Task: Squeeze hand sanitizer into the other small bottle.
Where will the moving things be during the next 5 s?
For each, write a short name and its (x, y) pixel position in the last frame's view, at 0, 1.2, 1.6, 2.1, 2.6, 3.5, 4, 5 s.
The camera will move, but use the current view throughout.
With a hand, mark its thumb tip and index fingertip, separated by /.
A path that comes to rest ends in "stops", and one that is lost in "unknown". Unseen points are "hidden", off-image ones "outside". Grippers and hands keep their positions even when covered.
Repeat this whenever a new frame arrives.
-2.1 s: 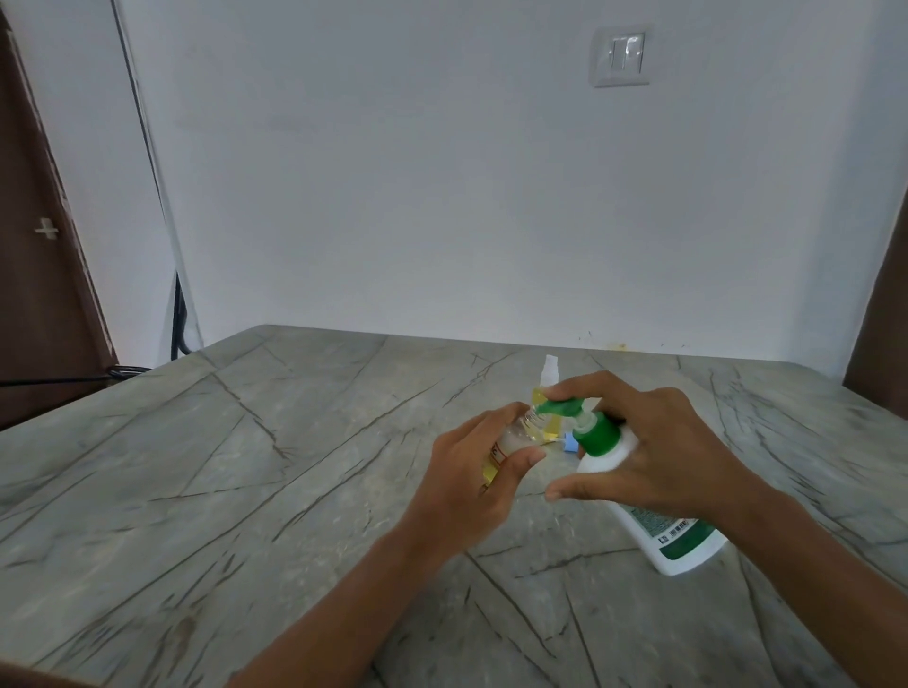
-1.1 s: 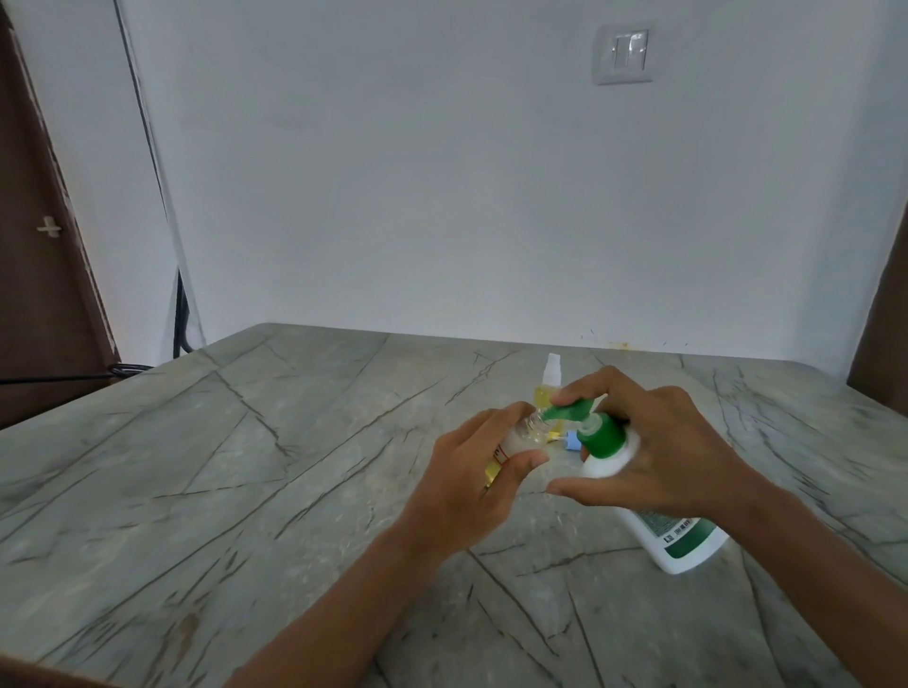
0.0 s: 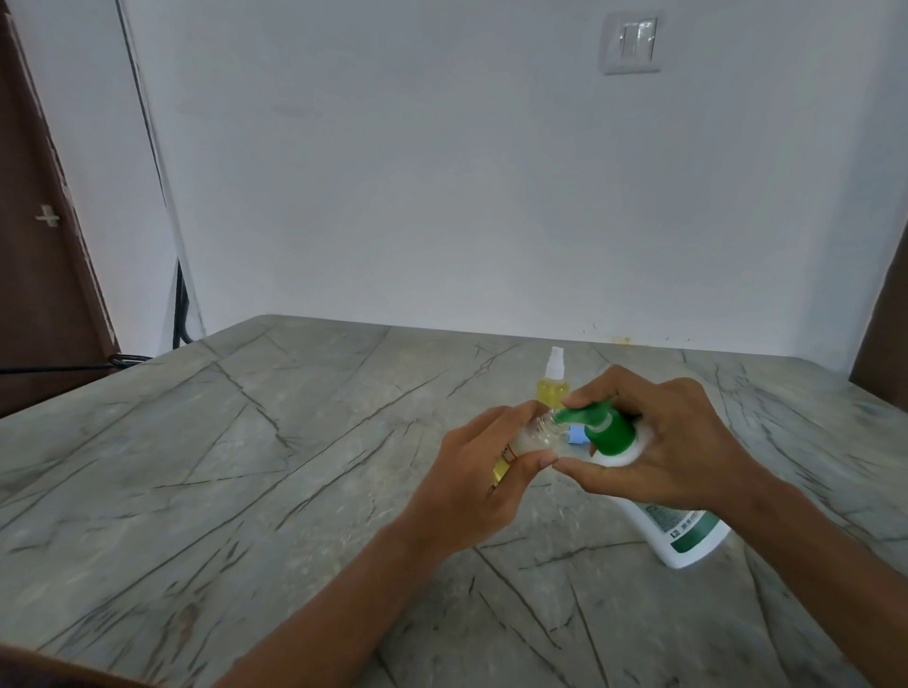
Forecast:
right hand: (560, 468)/(568, 401) (557, 470)/(555, 375) (558, 464)/(566, 392) (559, 464)/(555, 370) (557, 463)/(566, 394) (559, 456)/(566, 384) (561, 447)/(561, 382) (563, 440)/(564, 380)

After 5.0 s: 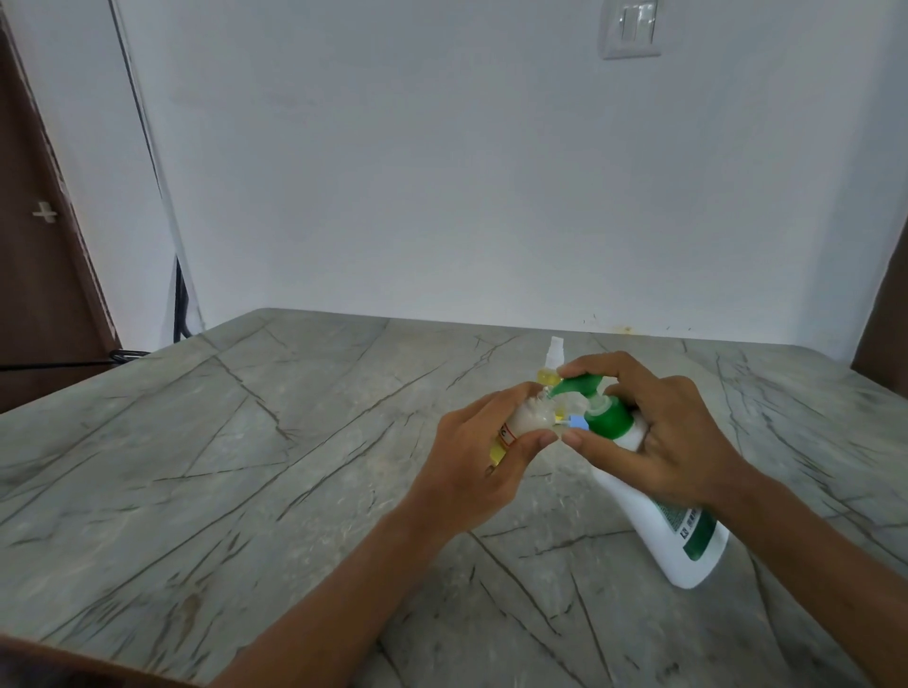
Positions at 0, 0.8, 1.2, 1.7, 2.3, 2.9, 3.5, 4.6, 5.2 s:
left hand: (555, 426)/(538, 382) (557, 425)/(548, 377) (551, 418)/(543, 368) (565, 430)/(552, 372) (565, 434)/(540, 382) (566, 431)/(544, 384) (566, 442)/(542, 388) (564, 438)/(543, 389) (562, 429)/(542, 384)
right hand: (563, 428)/(563, 369) (568, 418)/(575, 374) (572, 421)/(568, 366) (572, 416)/(579, 376) (573, 414)/(570, 363) (569, 419)/(571, 370) (571, 415)/(576, 380) (569, 412)/(574, 380) (566, 409)/(566, 372)

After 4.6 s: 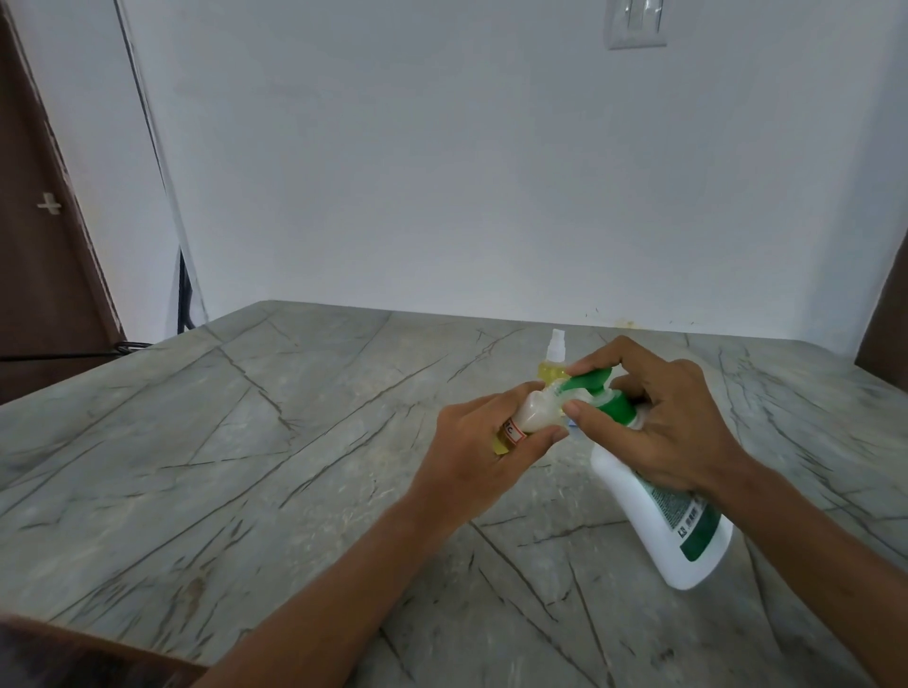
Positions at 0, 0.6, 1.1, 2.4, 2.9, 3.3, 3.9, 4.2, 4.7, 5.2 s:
right hand: (569, 402)/(574, 371) (565, 399)/(566, 363) (572, 398)/(564, 355) (567, 395)/(565, 358) (573, 392)/(566, 361) (571, 386)/(565, 358) (591, 377)/(561, 347) (579, 378)/(569, 366) (589, 379)/(565, 343) (583, 367)/(575, 371)

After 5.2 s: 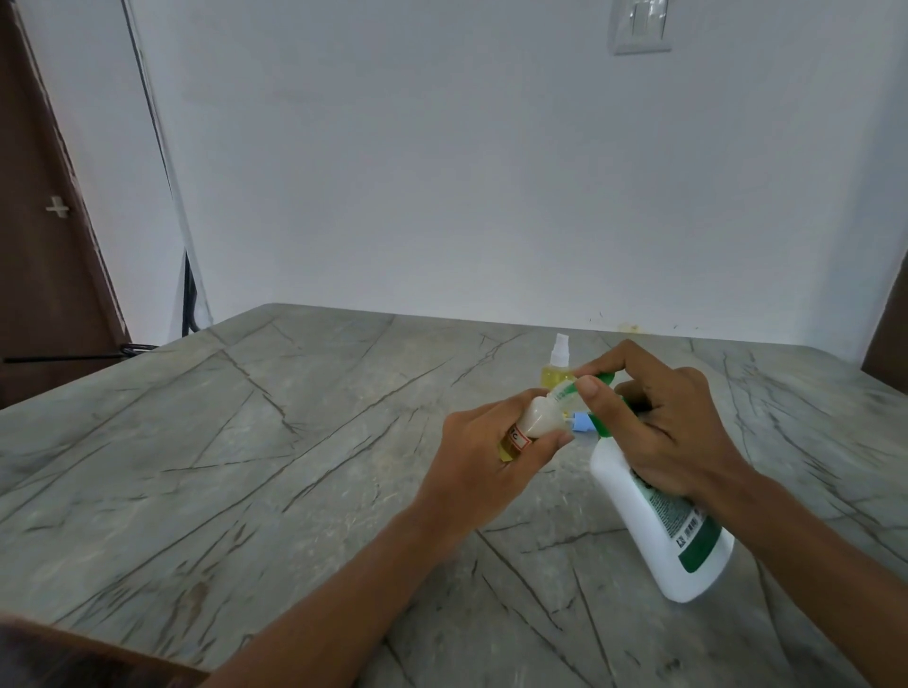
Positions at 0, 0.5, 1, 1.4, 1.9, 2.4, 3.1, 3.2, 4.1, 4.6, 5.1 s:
right hand: (588, 374)/(580, 377) (603, 377)/(575, 359) (599, 374)/(573, 364) (599, 379)/(573, 359) (591, 371)/(576, 371) (583, 372)/(571, 365) (591, 375)/(573, 364) (586, 373)/(576, 371) (586, 374)/(580, 381) (614, 369)/(572, 360) (601, 363)/(582, 388)

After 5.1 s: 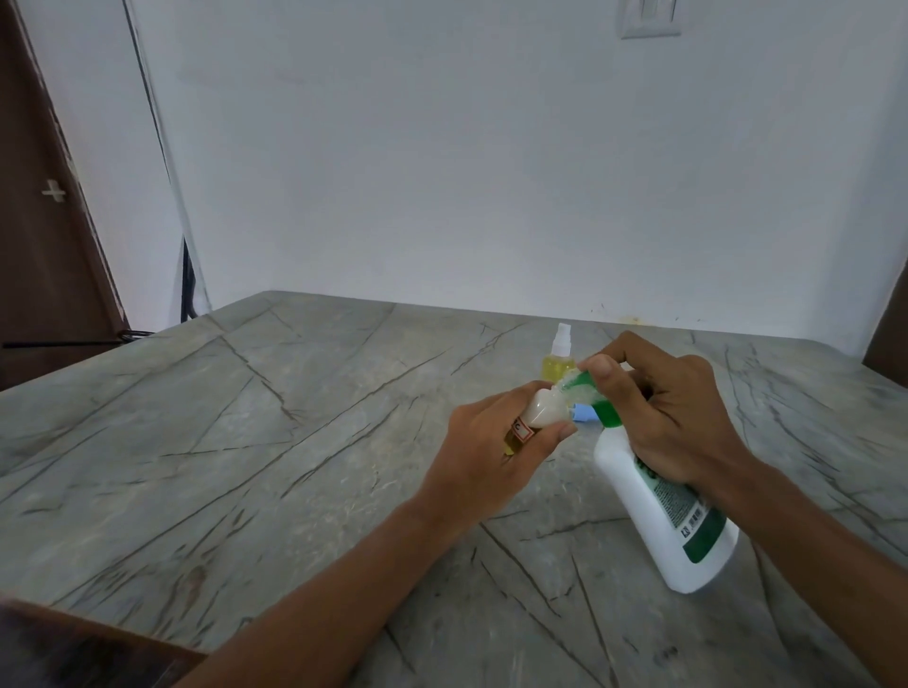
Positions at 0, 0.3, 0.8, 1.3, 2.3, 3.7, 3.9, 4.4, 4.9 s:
white sanitizer bottle with green pump: (660, 487) (654, 483) (657, 486) (654, 485) (656, 489) (653, 487) (651, 490) (648, 460) (680, 358)
small clear bottle with red label: (531, 421) (524, 413) (531, 422) (526, 414) (529, 416) (527, 413) (525, 409) (527, 397) (517, 398)
left hand: (572, 421)/(552, 380) (567, 407)/(548, 373) (573, 421)/(553, 380) (566, 409)/(546, 375) (571, 412)/(552, 375) (563, 402)/(545, 375) (561, 400)/(545, 375) (558, 401)/(538, 372) (544, 390)/(528, 372)
right hand: (605, 350)/(585, 377) (631, 352)/(578, 347) (608, 349)/(589, 379) (604, 352)/(575, 356) (598, 357)/(586, 368) (588, 420)/(573, 347) (596, 436)/(577, 342) (613, 418)/(608, 317) (654, 327)/(684, 250)

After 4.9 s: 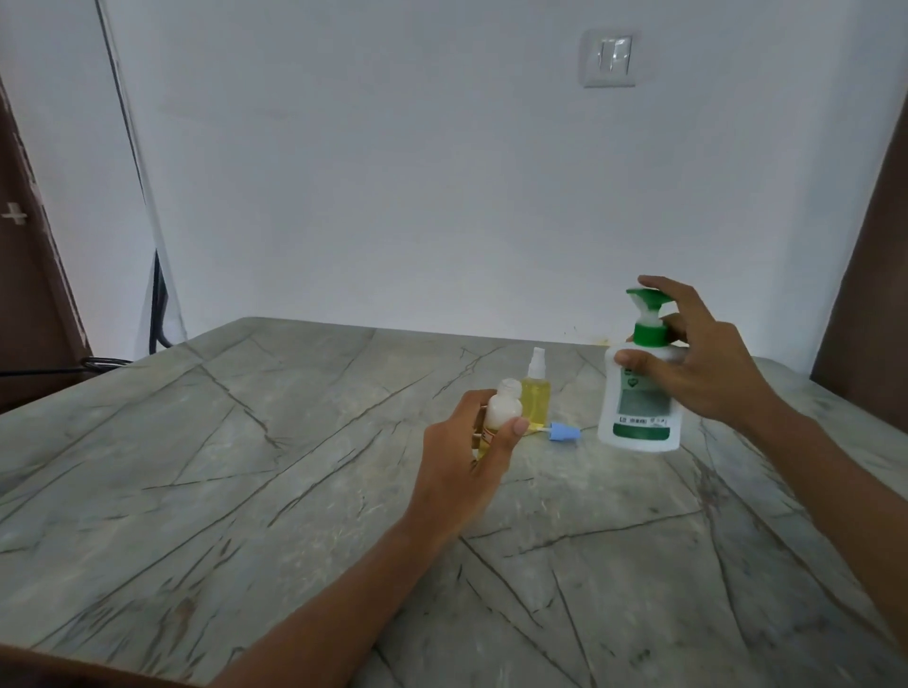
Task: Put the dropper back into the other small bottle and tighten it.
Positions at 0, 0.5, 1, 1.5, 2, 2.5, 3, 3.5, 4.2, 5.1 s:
small clear bottle with red label: (497, 421) (488, 419) (486, 417) (472, 414) (472, 415) (468, 413) (474, 411) (480, 418) (483, 415) (490, 424)
blue dropper cap with tube: (563, 431) (563, 431) (563, 431) (563, 431) (555, 436) (574, 348) (541, 358) (482, 377) (472, 390) (479, 384)
left hand: (522, 414)/(507, 396) (505, 407)/(498, 396) (508, 408)/(495, 398) (492, 408)/(475, 386) (497, 411)/(470, 386) (496, 406)/(469, 382) (501, 412)/(475, 382) (509, 419)/(482, 389) (509, 414)/(484, 388) (512, 415)/(491, 392)
right hand: (619, 353)/(642, 283) (616, 357)/(645, 296) (629, 368)/(680, 302) (548, 437)/(544, 408) (549, 439)/(540, 425) (574, 354)/(567, 339) (562, 370)/(539, 353) (515, 380)/(491, 365) (476, 377)/(510, 378) (476, 395)/(495, 377)

